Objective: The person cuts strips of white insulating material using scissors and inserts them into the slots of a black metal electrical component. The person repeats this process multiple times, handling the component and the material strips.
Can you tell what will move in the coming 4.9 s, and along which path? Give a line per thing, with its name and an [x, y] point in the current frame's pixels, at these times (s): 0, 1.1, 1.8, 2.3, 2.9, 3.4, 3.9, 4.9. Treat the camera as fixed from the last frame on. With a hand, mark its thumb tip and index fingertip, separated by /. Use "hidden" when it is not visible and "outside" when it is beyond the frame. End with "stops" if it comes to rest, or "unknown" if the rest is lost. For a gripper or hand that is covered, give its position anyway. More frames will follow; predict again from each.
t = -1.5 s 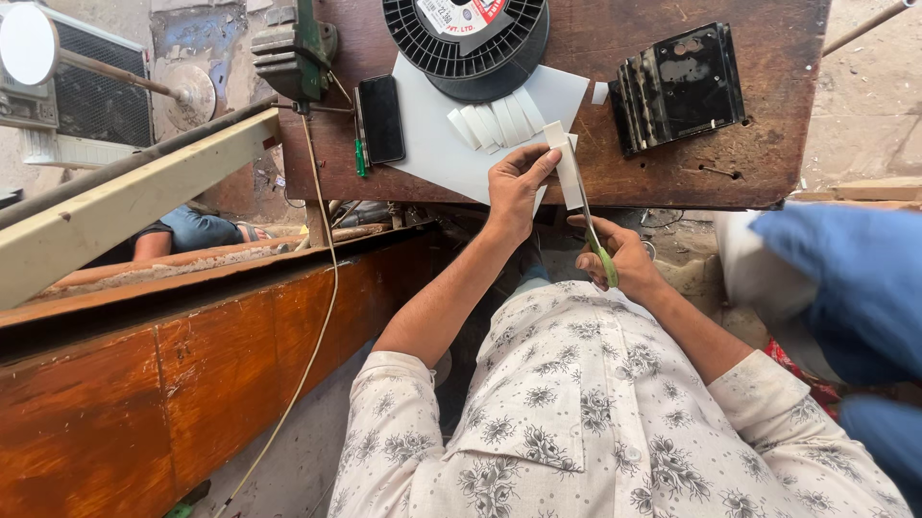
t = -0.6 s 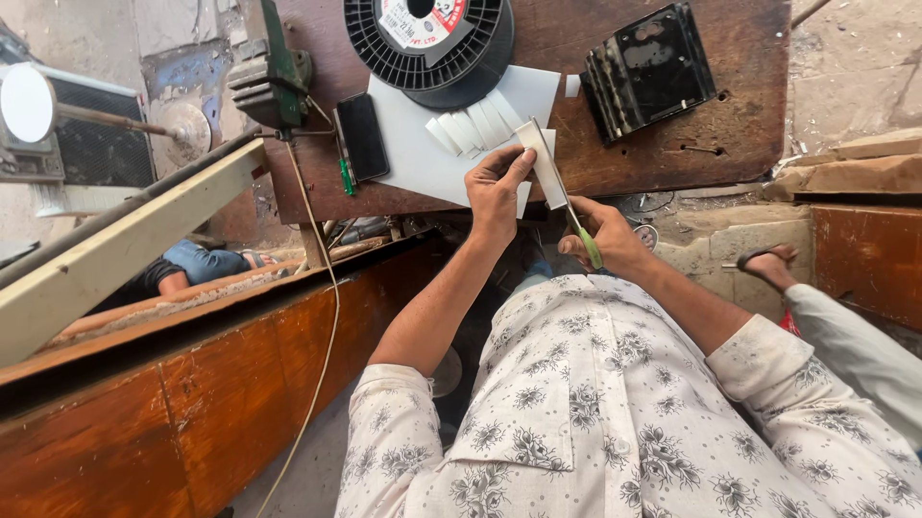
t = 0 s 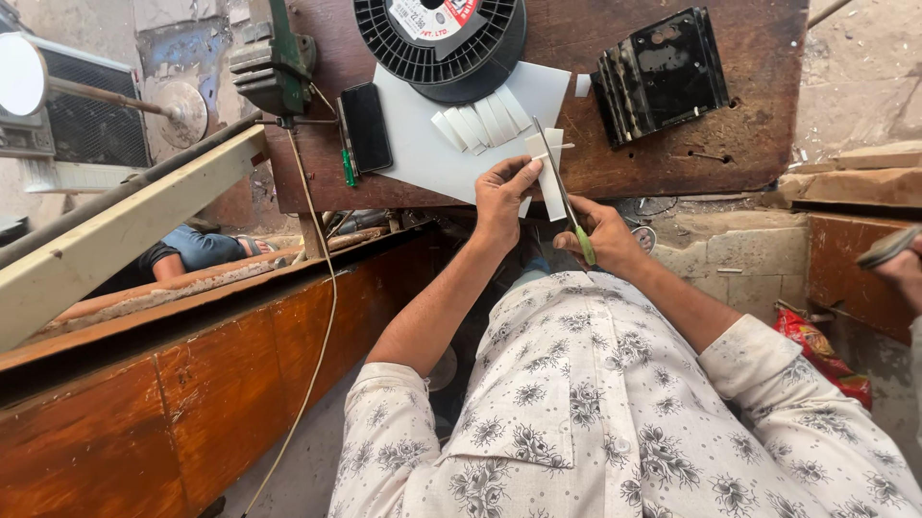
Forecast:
green-handled scissors: [571, 216] [566, 214] [599, 148] [592, 150] [611, 148] [624, 162] [608, 154] [600, 162]
narrow white insulating strip: [546, 178] [545, 191] [554, 171] [552, 170] [595, 162] [594, 189] [578, 193] [561, 191]
white insulating strip: [555, 144] [555, 144] [555, 144] [555, 144] [555, 144] [558, 169] [554, 164] [551, 141]
left hand: [536, 164]/[538, 160] [539, 177]/[542, 174] [549, 166]/[547, 169] [527, 165]/[516, 159] [560, 189]/[543, 189] [550, 181]/[549, 175] [557, 180]/[564, 174] [550, 169]/[555, 161]
right hand: [557, 243]/[552, 201] [550, 241]/[548, 197] [568, 176]/[584, 147] [577, 175]/[591, 140] [598, 174]/[615, 143] [596, 193]/[613, 158] [577, 187]/[590, 144] [570, 201]/[582, 162]

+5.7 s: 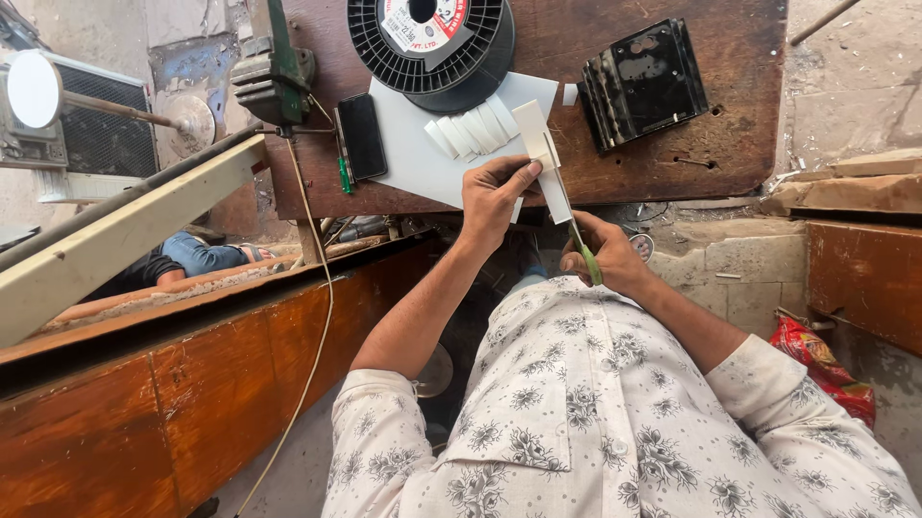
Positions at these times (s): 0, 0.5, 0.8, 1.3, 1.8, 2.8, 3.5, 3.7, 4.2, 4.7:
green-handled scissors: [576, 233] [574, 233] [581, 232] [580, 229] [587, 223] [578, 217] [583, 186] [597, 164] [607, 142] [607, 142]
narrow white insulating strip: [552, 187] [548, 188] [556, 184] [541, 160] [552, 159] [556, 174] [530, 189] [523, 176] [489, 191] [429, 136]
white insulating strip: [534, 134] [527, 137] [534, 141] [539, 139] [549, 146] [551, 158] [524, 174] [519, 159] hidden hidden
left hand: [535, 167]/[539, 162] [528, 169]/[531, 166] [532, 170]/[536, 166] [522, 141]/[524, 136] [529, 146]/[530, 139] [534, 159]/[537, 154] [519, 172]/[520, 171] [514, 159]/[509, 152] [479, 188]/[477, 176] [478, 189]/[461, 169]
right hand: [565, 265]/[554, 218] [560, 267]/[552, 217] [561, 268]/[558, 218] [568, 270]/[560, 223] [570, 257]/[555, 209] [561, 248]/[553, 202] [560, 232]/[587, 173] [603, 201]/[615, 156] [543, 158]/[548, 147] [541, 151]/[540, 146]

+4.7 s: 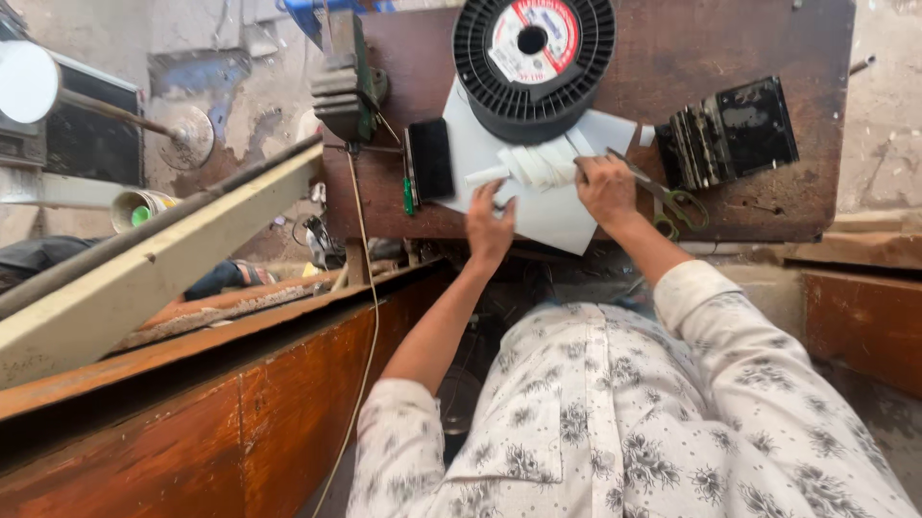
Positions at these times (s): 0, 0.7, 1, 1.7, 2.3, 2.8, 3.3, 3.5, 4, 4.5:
black metal motor stator: [728, 134] [728, 134] [728, 134] [768, 85] [776, 91] [771, 93] [715, 101] [710, 89] [650, 88] [631, 66]
white insulating strip: [582, 148] [625, 197] [629, 192] [685, 132] [685, 137] [674, 138] [686, 144] [694, 142] [687, 145] [701, 144]
left hand: [515, 196]/[500, 176] [622, 202]/[627, 193] [626, 191]/[627, 189] [673, 80]/[662, 44] [681, 78]/[666, 49] [676, 80]/[663, 50] [652, 57]/[645, 68] [637, 57]/[635, 61] [614, 15]/[610, 33] outside/[582, 11]
right hand: [579, 166]/[578, 160] [631, 203]/[628, 198] [637, 203]/[637, 196] [679, 145]/[682, 150] [679, 142]/[684, 148] [668, 140]/[674, 143] [678, 150]/[687, 152] [680, 165]/[695, 161] [676, 150]/[678, 152] [691, 161]/[704, 147]

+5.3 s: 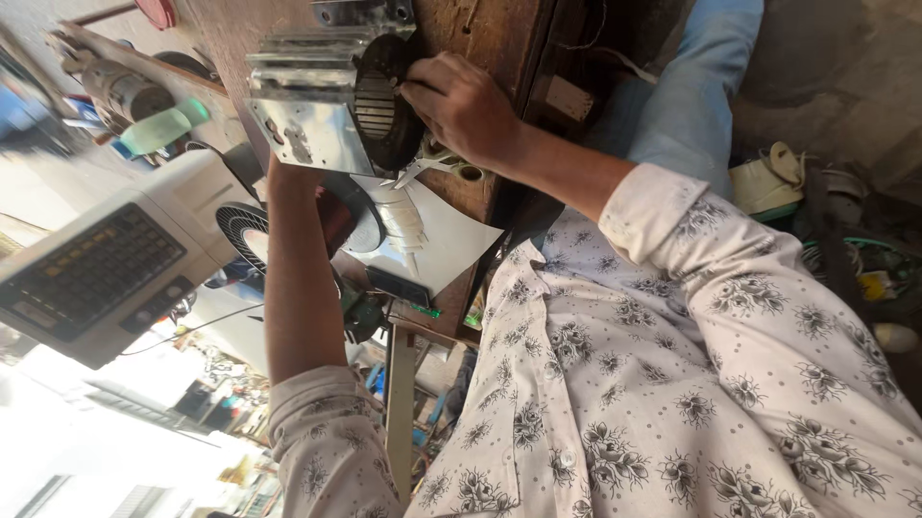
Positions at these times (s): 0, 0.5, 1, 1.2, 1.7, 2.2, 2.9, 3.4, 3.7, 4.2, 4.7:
black metal motor stator: [337, 98] [336, 96] [350, 99] [346, 125] [352, 129] stops
white insulating strip: hidden hidden hidden hidden [384, 245] [394, 269] [411, 240] [420, 132] [409, 139] [410, 125] [401, 127]
left hand: [299, 109]/[311, 106] [300, 107]/[310, 105] [307, 97]/[315, 89] [307, 86]/[325, 83] [404, 303]/[410, 297] [387, 272]/[390, 255] [407, 248]/[404, 241] [401, 241]/[350, 218] [382, 249]/[340, 233] [385, 249]/[347, 234] [302, 194]/[292, 179]
right hand: [404, 96]/[403, 86] [418, 103]/[406, 80] [399, 91]/[410, 95] [403, 91]/[415, 97] [398, 264]/[388, 256] [395, 278]/[390, 263] [417, 254]/[417, 240] [420, 152]/[431, 150] [414, 144]/[420, 146] [407, 124]/[419, 125] [409, 144]/[413, 134]

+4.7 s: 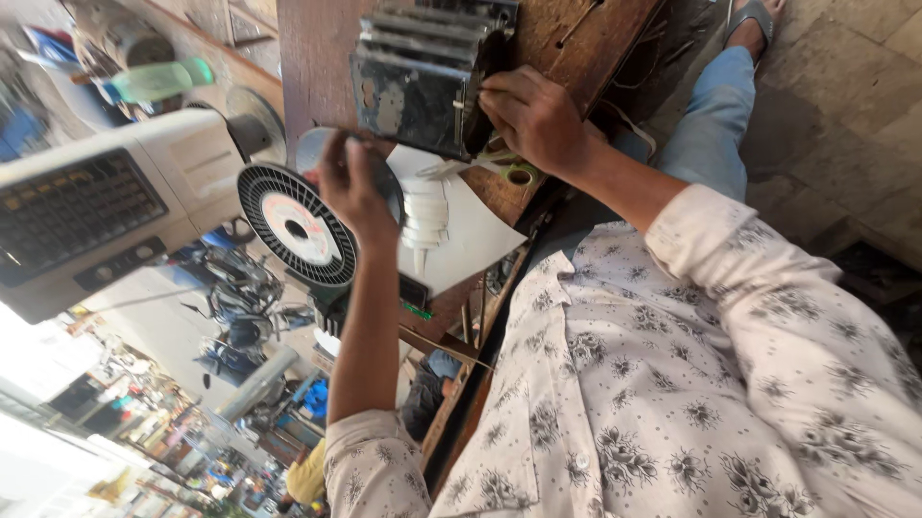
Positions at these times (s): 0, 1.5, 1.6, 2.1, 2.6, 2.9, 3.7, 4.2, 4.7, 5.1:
black metal motor stator: [429, 75] [396, 74] [400, 78] [432, 76] [436, 112] stops
white insulating strip: hidden hidden hidden hidden hidden [429, 227] [439, 235] [424, 272] [467, 222] [485, 133]
left hand: [354, 146]/[343, 130] [339, 82]/[359, 82] [342, 80]/[359, 76] [389, 73]/[397, 64] [392, 271]/[386, 265] [437, 323]/[438, 317] [432, 248]/[421, 237] [432, 278]/[425, 262] [465, 244]/[447, 227] [422, 233]/[400, 214]
right hand: [485, 112]/[491, 102] [488, 100]/[487, 84] [493, 111]/[486, 86] [503, 125]/[486, 97] [441, 266]/[433, 259] [445, 263]/[445, 248] [440, 236]/[433, 229] [426, 289]/[418, 276] [475, 225]/[482, 218] [483, 141]/[495, 139]

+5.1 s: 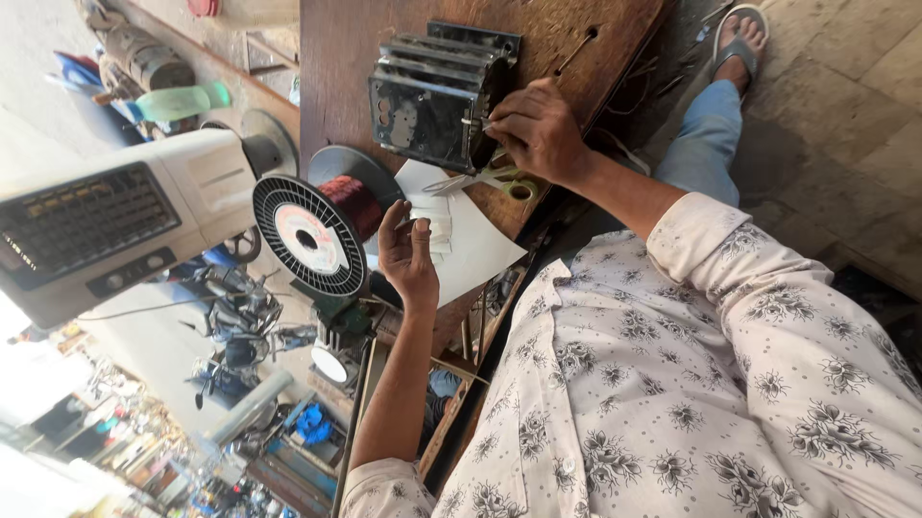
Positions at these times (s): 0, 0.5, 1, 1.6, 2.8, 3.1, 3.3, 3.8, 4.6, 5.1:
black metal motor stator: [439, 99] [439, 99] [439, 99] [439, 99] [420, 102] [423, 103] [424, 101] [438, 103] [442, 118] [458, 150]
narrow white insulating strip: [424, 271] [424, 271] [424, 271] [424, 271] [424, 271] [424, 271] [424, 271] [424, 271] [436, 264] [443, 260]
white insulating strip: [487, 127] [480, 119] [488, 124] [497, 125] [501, 109] [502, 114] [501, 111] hidden hidden hidden
left hand: [423, 224]/[401, 205] [425, 227]/[403, 209] [424, 226]/[403, 209] [428, 218]/[407, 201] [360, 106]/[377, 108] [358, 106]/[374, 106] [361, 105]/[376, 106] [394, 105]/[402, 104] [395, 111]/[400, 112] [439, 265]/[418, 272]
right hand: [485, 135]/[496, 133] [483, 122]/[496, 124] [493, 139]/[498, 132] [495, 137]/[505, 132] [506, 130]/[505, 118] [504, 125]/[506, 119] [505, 128]/[505, 118] [491, 119]/[494, 133] [501, 142]/[505, 143] [453, 280]/[450, 272]

